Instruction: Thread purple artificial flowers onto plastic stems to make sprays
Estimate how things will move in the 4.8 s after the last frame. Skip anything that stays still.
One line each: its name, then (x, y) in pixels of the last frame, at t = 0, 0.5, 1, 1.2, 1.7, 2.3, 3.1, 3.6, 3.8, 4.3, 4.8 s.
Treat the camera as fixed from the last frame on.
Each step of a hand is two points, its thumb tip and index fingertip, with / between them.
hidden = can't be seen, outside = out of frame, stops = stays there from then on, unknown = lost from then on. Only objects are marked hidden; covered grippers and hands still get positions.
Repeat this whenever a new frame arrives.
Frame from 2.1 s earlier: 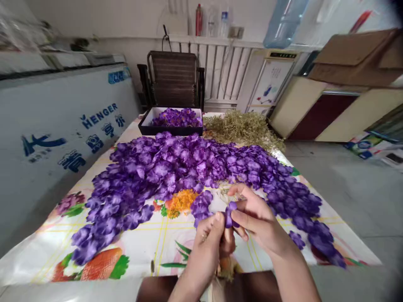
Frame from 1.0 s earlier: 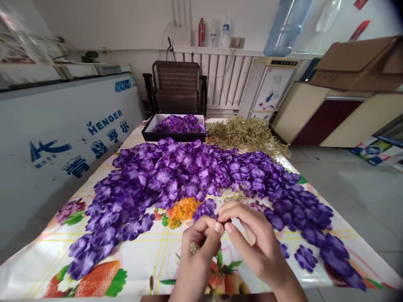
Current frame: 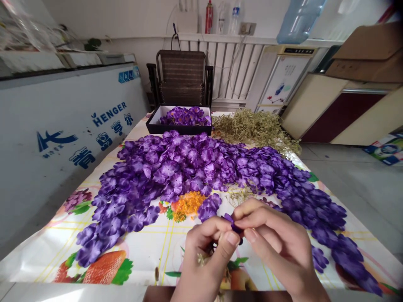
branched green plastic stem: (205, 256) (202, 260) (210, 261) (214, 259) (217, 265) (228, 269) (193, 239) (175, 238) (177, 243) (192, 234) (194, 237)
large purple fabric flower: (233, 224) (230, 226) (236, 227) (238, 228) (246, 228) (256, 229) (220, 224) stops
left hand: (236, 229)/(236, 245) (234, 230)/(233, 249) (243, 236)/(240, 252) (243, 238)/(241, 250) (250, 237)/(248, 254) (245, 228)/(244, 256) (190, 194)/(179, 217) (173, 194)/(163, 215) (179, 196)/(172, 217) (213, 211)/(215, 224) (218, 213)/(218, 224)
right hand: (245, 229)/(241, 237) (242, 233)/(234, 234) (247, 236)/(244, 241) (251, 235)/(246, 237) (254, 220)/(252, 228) (270, 211)/(254, 204) (234, 206)/(231, 206) (183, 218)/(182, 209) (198, 208)/(197, 215) (220, 210)/(221, 214) (221, 214)/(225, 220)

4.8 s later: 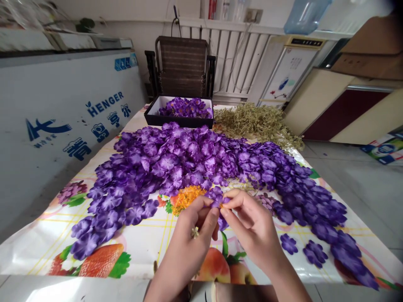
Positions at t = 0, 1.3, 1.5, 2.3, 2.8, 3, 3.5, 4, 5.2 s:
branched green plastic stem: (195, 232) (204, 225) (210, 223) (211, 236) (210, 240) (209, 241) (208, 246) (215, 243) (219, 230)
large purple fabric flower: (222, 221) (222, 221) (227, 213) (241, 223) (242, 218) (246, 223) (260, 259) (250, 237) (249, 216)
small purple fabric flower: (216, 197) (237, 208) (248, 211) (240, 213) (239, 213) (247, 220) (259, 254) (248, 232) (247, 210)
left hand: (221, 208)/(220, 219) (211, 230)/(207, 222) (232, 228)/(219, 223) (236, 223)/(233, 243) (230, 225)/(232, 233) (235, 227)/(239, 224) (251, 243)/(253, 254) (238, 227)/(237, 237) (237, 222)/(239, 233)
right hand: (224, 209)/(228, 216) (238, 208)/(234, 210) (245, 210)/(244, 213) (241, 221)/(239, 227) (245, 221)/(240, 218) (250, 222)/(243, 222) (248, 249)/(268, 275) outside/(225, 207) (249, 218)/(250, 221)

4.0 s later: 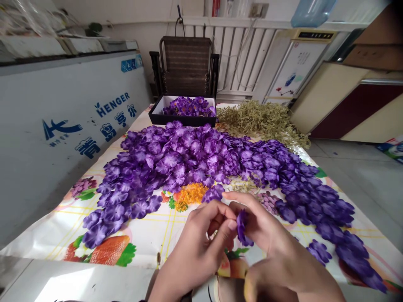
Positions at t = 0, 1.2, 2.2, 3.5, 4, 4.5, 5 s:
branched green plastic stem: (213, 236) (217, 224) (208, 232) (201, 236) (203, 246) (202, 280) (191, 236)
large purple fabric flower: (242, 227) (241, 209) (230, 212) (228, 211) (234, 240) (221, 267) (201, 218)
small purple fabric flower: (244, 226) (244, 205) (235, 208) hidden hidden hidden hidden
small purple fabric flower: (246, 236) (246, 236) (246, 236) (246, 236) (248, 235) (243, 233) (219, 211)
left hand: (235, 221)/(235, 230) (235, 216)/(236, 227) (231, 219)/(228, 233) (206, 192)/(200, 205) (211, 197)/(203, 212) (243, 231)/(235, 233) (189, 188)/(183, 206)
right hand: (229, 297)/(223, 202) (245, 212)/(246, 215) (235, 215)/(235, 216) (227, 206)/(235, 207) (254, 237)/(251, 231) (242, 235)/(240, 224) (228, 202)/(226, 202)

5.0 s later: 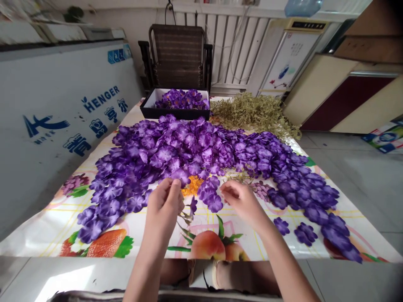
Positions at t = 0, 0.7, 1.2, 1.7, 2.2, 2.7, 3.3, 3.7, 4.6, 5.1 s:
small purple fabric flower: (215, 204) (215, 204) (215, 204) (214, 196) (212, 188) (214, 191) (214, 197) (215, 190) (257, 180) (246, 185)
tiny orange plastic stamen: hidden (202, 187) (211, 176) (211, 184) (219, 187) (228, 189) hidden hidden hidden hidden
left hand: (183, 179)/(177, 197) (188, 179)/(181, 197) (188, 180)/(182, 198) (203, 189)/(195, 204) (204, 191)/(203, 206) (198, 191)/(207, 184) (199, 193)/(214, 184) (205, 197)/(221, 191) (206, 191)/(209, 195) (218, 212)/(220, 211)
right hand: (222, 192)/(220, 193) (202, 181)/(198, 184) (212, 176)/(210, 178) (211, 187)/(212, 188) (211, 193)/(216, 197) (227, 190)/(233, 193) (213, 199)/(223, 200) (210, 201)/(215, 186) (249, 180)/(255, 179) (240, 186)/(241, 182)

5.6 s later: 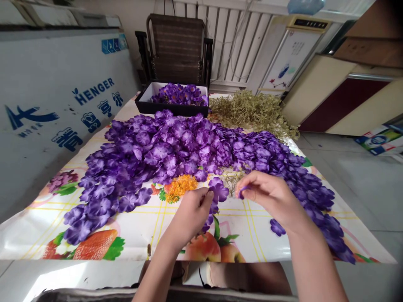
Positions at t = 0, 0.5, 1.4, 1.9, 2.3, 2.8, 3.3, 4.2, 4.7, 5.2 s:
branched green plastic stem: hidden (213, 229) hidden hidden (212, 222) (212, 231) (219, 234) (228, 247) (236, 256) (226, 238)
large purple fabric flower: hidden (210, 237) hidden hidden (212, 212) (215, 220) (224, 224) (225, 216) (239, 239) hidden
small purple fabric flower: (242, 193) (232, 198) (233, 197) (238, 200) (238, 198) (242, 204) (248, 219) (246, 243) (240, 210) (228, 205)
large purple fabric flower: (220, 194) (222, 198) (231, 201) (235, 203) (233, 201) (239, 208) (246, 223) (243, 246) (234, 219) (226, 209)
left hand: (212, 193)/(205, 207) (224, 198)/(215, 214) (220, 203)/(228, 195) (219, 200)/(229, 192) (206, 190)/(218, 196) (212, 198)/(213, 216) (224, 206)/(224, 216) (232, 233)/(226, 245) (228, 212)/(227, 224) (225, 203)/(224, 217)
right hand: (237, 191)/(239, 191) (229, 202)/(229, 202) (237, 203)/(241, 209) (237, 202)/(234, 205) (234, 203)/(233, 201) (239, 209)/(237, 208) (238, 217)/(246, 218) (241, 229)/(254, 253) (234, 218)/(237, 201) (234, 200)/(228, 206)

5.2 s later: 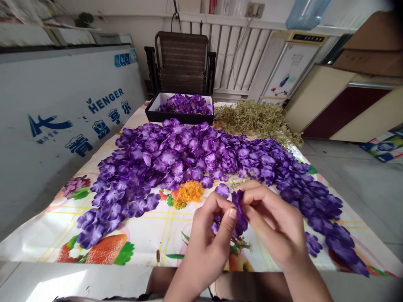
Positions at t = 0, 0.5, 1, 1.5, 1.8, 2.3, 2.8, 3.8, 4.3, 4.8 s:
branched green plastic stem: (239, 242) (233, 250) (236, 236) (237, 228) (244, 221) (245, 225) (253, 223) (171, 235) (180, 236) (205, 250)
large purple fabric flower: hidden hidden hidden hidden (253, 230) (258, 233) (262, 240) (175, 261) (179, 261) (200, 278)
small purple fabric flower: (240, 210) (234, 211) (238, 202) (242, 198) (253, 189) (251, 190) hidden hidden hidden hidden
large purple fabric flower: (239, 213) (231, 214) (237, 206) (239, 201) (253, 193) (251, 193) (247, 196) (205, 265) (205, 269) (226, 283)
left hand: (236, 208)/(236, 221) (232, 208)/(231, 222) (235, 203)/(237, 220) (227, 200)/(233, 208) (240, 213)/(245, 212) (236, 207)/(248, 213) (253, 224)/(255, 231) (192, 210)/(191, 212) (202, 211)/(205, 212) (228, 220)/(230, 223)
right hand: (245, 205)/(240, 210) (237, 208)/(234, 213) (238, 196)/(241, 205) (245, 201)/(248, 205) (255, 189)/(258, 195) (252, 188)/(255, 192) (244, 192)/(248, 196) (220, 196)/(212, 201) (239, 187)/(234, 190) (285, 223)/(290, 232)

